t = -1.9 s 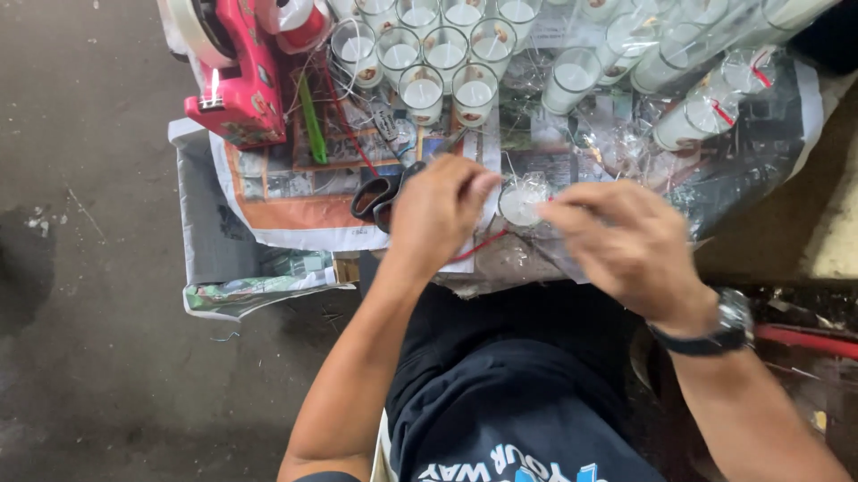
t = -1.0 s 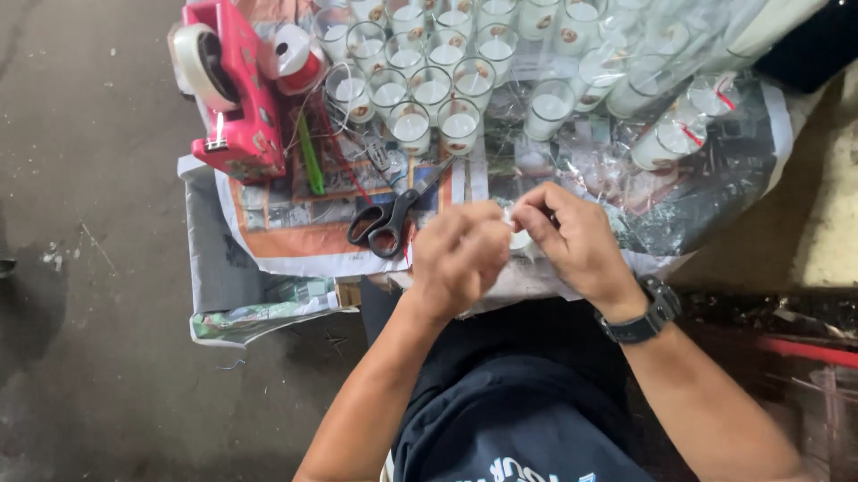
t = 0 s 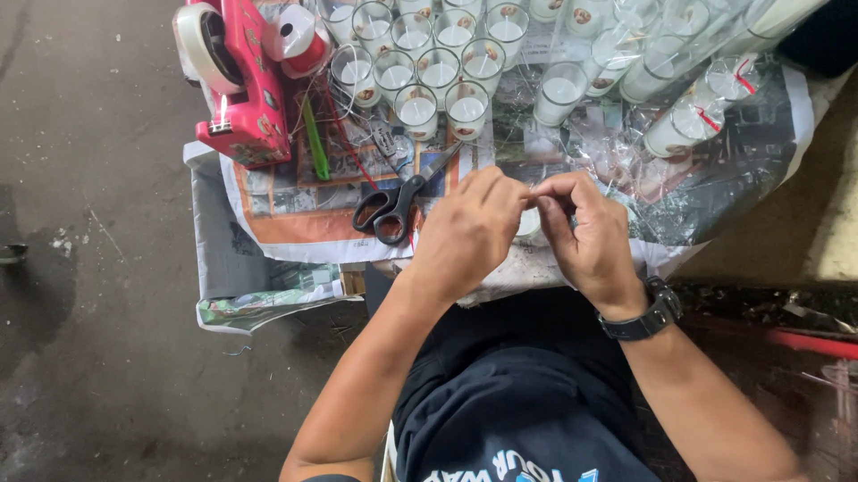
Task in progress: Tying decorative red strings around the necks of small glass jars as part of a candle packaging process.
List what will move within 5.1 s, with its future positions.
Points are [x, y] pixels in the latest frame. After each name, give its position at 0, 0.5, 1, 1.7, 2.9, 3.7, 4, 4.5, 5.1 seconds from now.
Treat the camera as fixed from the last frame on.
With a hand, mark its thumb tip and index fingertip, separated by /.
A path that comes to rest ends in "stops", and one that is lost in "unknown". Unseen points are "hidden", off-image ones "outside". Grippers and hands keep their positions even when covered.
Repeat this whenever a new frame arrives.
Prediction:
black-handled scissors: [405, 199] [405, 199] [405, 199] [403, 195] [424, 209] [423, 220] [448, 224] [456, 219] [421, 224]
thin pale string: [530, 195] [522, 201] [531, 228] [508, 241] [500, 234] [519, 240] [512, 250] [547, 229] hidden
left hand: [525, 199]/[516, 203] [518, 201]/[519, 214] [492, 181]/[475, 193] [374, 209]/[375, 208] [395, 234]/[408, 192] [389, 217]/[415, 196] [424, 226]/[438, 202] [440, 222]/[446, 199] [391, 240]/[406, 204]
right hand: [543, 195]/[535, 193] [517, 210]/[528, 213] [571, 260]/[569, 261] [516, 191]/[528, 191] [526, 248]/[497, 238] [525, 255]/[510, 256] [521, 290]/[502, 279] [569, 247]/[569, 236] [512, 185]/[512, 182]

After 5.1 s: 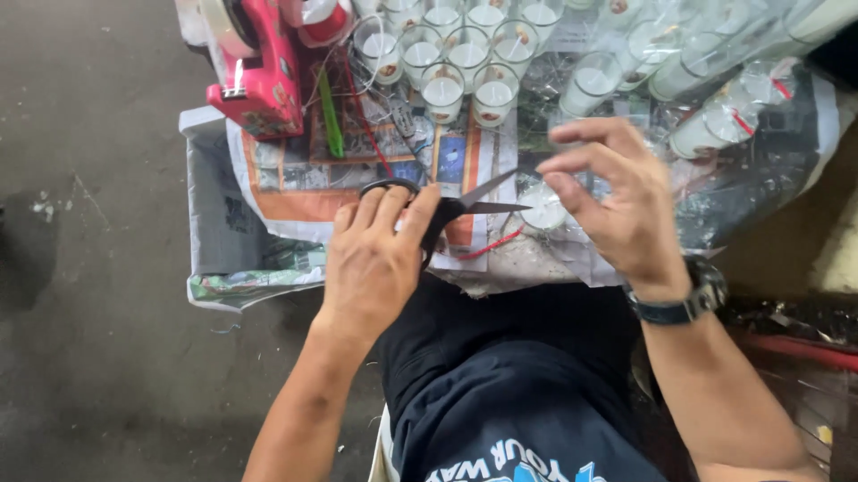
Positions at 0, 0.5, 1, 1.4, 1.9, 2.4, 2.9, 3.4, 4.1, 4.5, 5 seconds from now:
black-handled scissors: [452, 208] [437, 170] [411, 184] [429, 172] [427, 186] [427, 186] [427, 186] [427, 186] [439, 206] [410, 212] [410, 212]
plastic-wrapped glass candle jar: [543, 209] [543, 209] [543, 209] [543, 209] [543, 209] [543, 209] [543, 209] [543, 209] [543, 209] [559, 161] [556, 189]
thin red ribbon: [492, 245] [492, 245] [492, 245] [495, 241] [535, 241] [535, 239] [528, 279] [441, 252] [301, 215] [512, 72] [554, 133]
left hand: [415, 223]/[434, 186] [398, 205]/[413, 166] [374, 218]/[385, 180] [404, 179]/[402, 177] [504, 259]/[489, 236] [528, 282]/[524, 268] [523, 290]/[508, 290] [524, 288]/[519, 287] [290, 203]/[289, 209] [491, 97]/[484, 100] [529, 138]/[533, 134]
right hand: [549, 174]/[546, 171] [582, 201]/[604, 116] [545, 200]/[539, 198] [520, 243]/[531, 241] [559, 218]/[559, 208] [540, 274]/[531, 262] [532, 282]/[537, 272] [529, 241]/[529, 232] [454, 201]/[441, 182] [565, 181]/[606, 125] [584, 179]/[594, 123]

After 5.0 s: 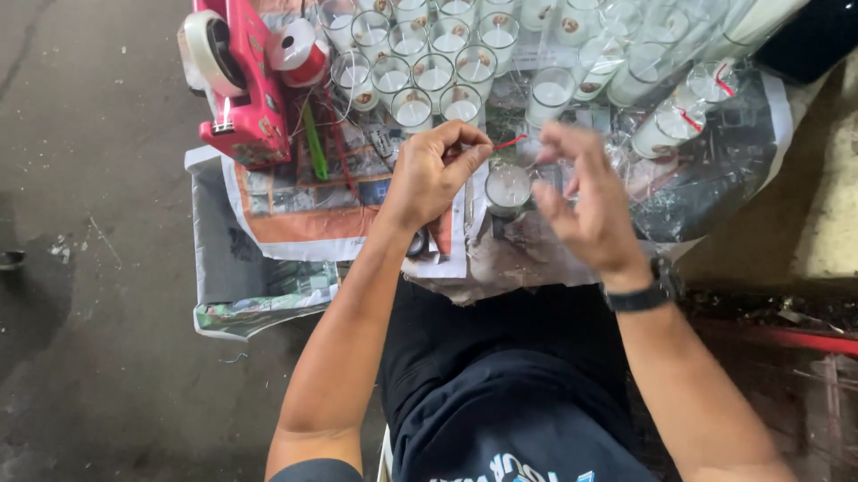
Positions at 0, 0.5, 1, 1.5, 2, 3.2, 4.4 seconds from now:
thin red ribbon: [507, 143] [508, 149] [505, 165] [505, 163] [524, 195] [508, 192] [513, 192]
left hand: [487, 149]/[490, 146] [484, 154]/[486, 154] [487, 170]/[489, 169] [495, 172]/[498, 167] [513, 204]/[521, 187] [507, 197]/[504, 203] [503, 190]/[508, 194]
right hand: [536, 182]/[541, 131] [536, 141]/[528, 142] [521, 166]/[518, 161] [513, 163]/[514, 157] [529, 201]/[535, 201] [512, 198]/[515, 191] [519, 194]/[520, 194]

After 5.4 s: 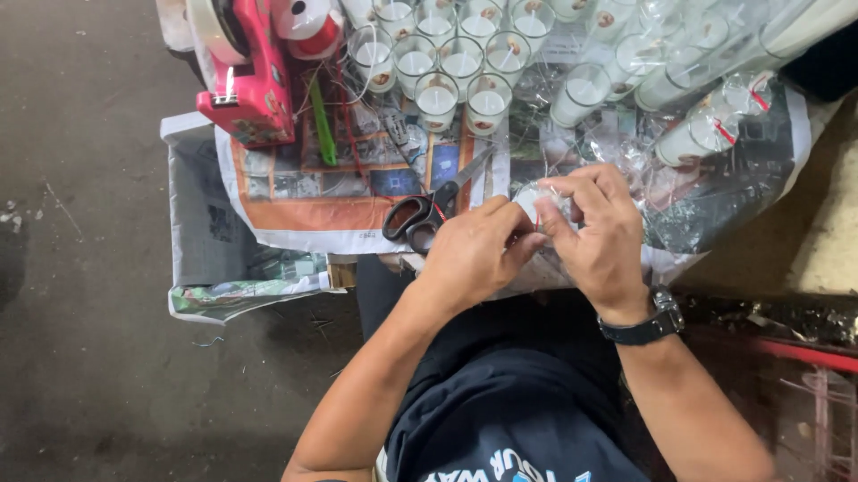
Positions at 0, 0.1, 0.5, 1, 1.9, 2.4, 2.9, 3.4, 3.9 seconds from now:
black-handled scissors: [436, 206] [436, 206] [436, 206] [452, 201] [431, 230] [463, 300] [552, 275] [528, 251] [474, 222]
plastic-wrapped glass candle jar: [534, 205] [534, 205] [534, 205] [545, 195] [623, 189] [550, 195] stops
thin red ribbon: [540, 222] [543, 212] [545, 218] [492, 225] [558, 187] [512, 175] [541, 217] [566, 221] [519, 196]
left hand: [542, 239]/[524, 234] [537, 234]/[518, 241] [550, 252]/[535, 262] [421, 233]/[430, 196] [407, 259]/[399, 225] [475, 355]/[480, 316] [564, 330]/[552, 288] [547, 307]/[535, 249] [448, 274]/[453, 210]
right hand: [537, 196]/[545, 179] [544, 190]/[540, 184] [536, 174]/[534, 176] [535, 219]/[560, 151] [617, 222]/[658, 149] [576, 211]/[587, 190] [583, 207]/[579, 217] [601, 194]/[595, 189] [562, 173]/[556, 161]

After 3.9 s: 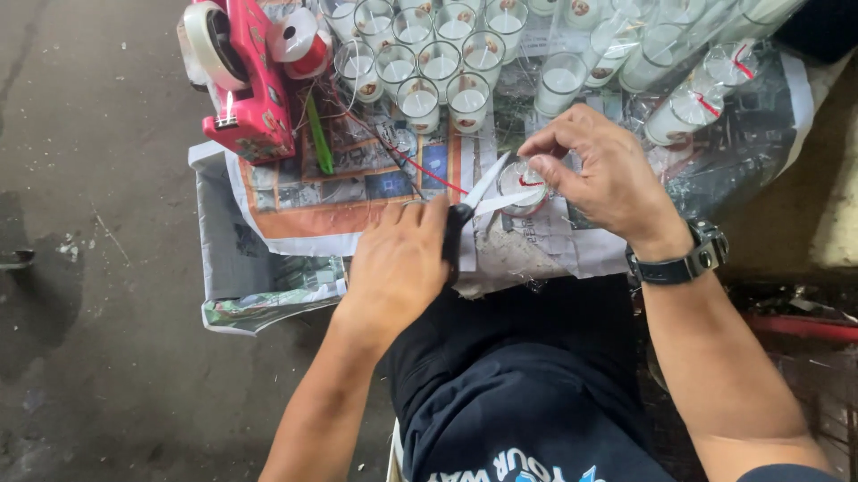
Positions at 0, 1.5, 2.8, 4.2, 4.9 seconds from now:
black-handled scissors: [460, 216] [437, 173] [395, 192] [385, 218] [385, 218]
plastic-wrapped glass candle jar: [521, 187] [733, 125] stops
plastic-wrapped glass candle jar: [559, 83] [559, 83] [560, 90] [517, 170] [517, 170]
thin pale string: hidden hidden hidden [329, 88] [498, 157]
left hand: [440, 268]/[439, 206] [412, 218]/[417, 164] [377, 241]/[377, 194] [315, 65]/[312, 94] [508, 172]/[530, 126]
right hand: [533, 160]/[526, 150] [603, 128]/[602, 102] [570, 107]/[580, 61] [606, 200]/[605, 172] [505, 149]/[497, 144]

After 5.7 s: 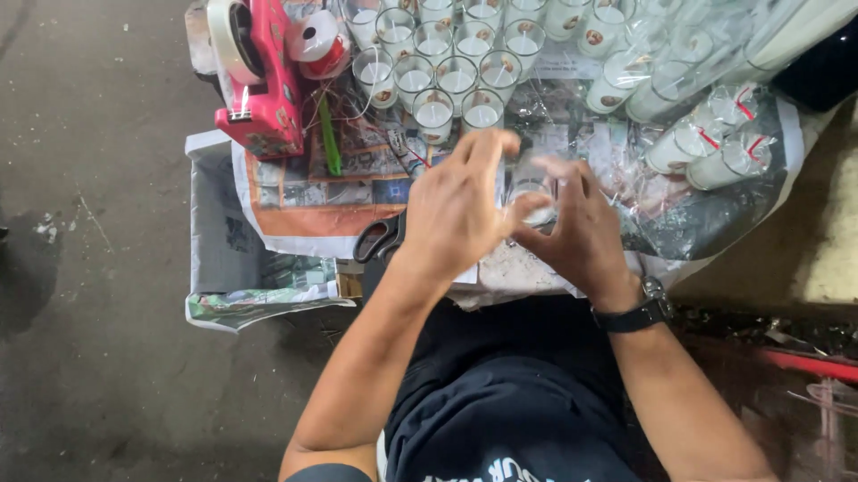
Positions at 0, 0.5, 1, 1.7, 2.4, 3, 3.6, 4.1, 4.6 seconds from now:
thin pale string: [482, 200] [465, 214] [512, 203] [498, 219] [533, 185] [540, 188] [548, 181] [546, 198] [547, 191]
left hand: [539, 201]/[513, 148] [493, 148]/[504, 150] [525, 180]/[525, 188] [518, 203]/[513, 153] [543, 197]/[542, 176] [533, 190]/[535, 191] [534, 187]/[536, 189] [538, 203]/[538, 196] [534, 212]/[540, 200]
right hand: [511, 222]/[543, 157] [553, 179]/[557, 168] [558, 193]/[553, 167] [569, 226]/[574, 137] [549, 177]/[550, 174] [561, 191]/[558, 176] [557, 188]/[553, 177] [554, 190]/[552, 187] [553, 199]/[552, 198]

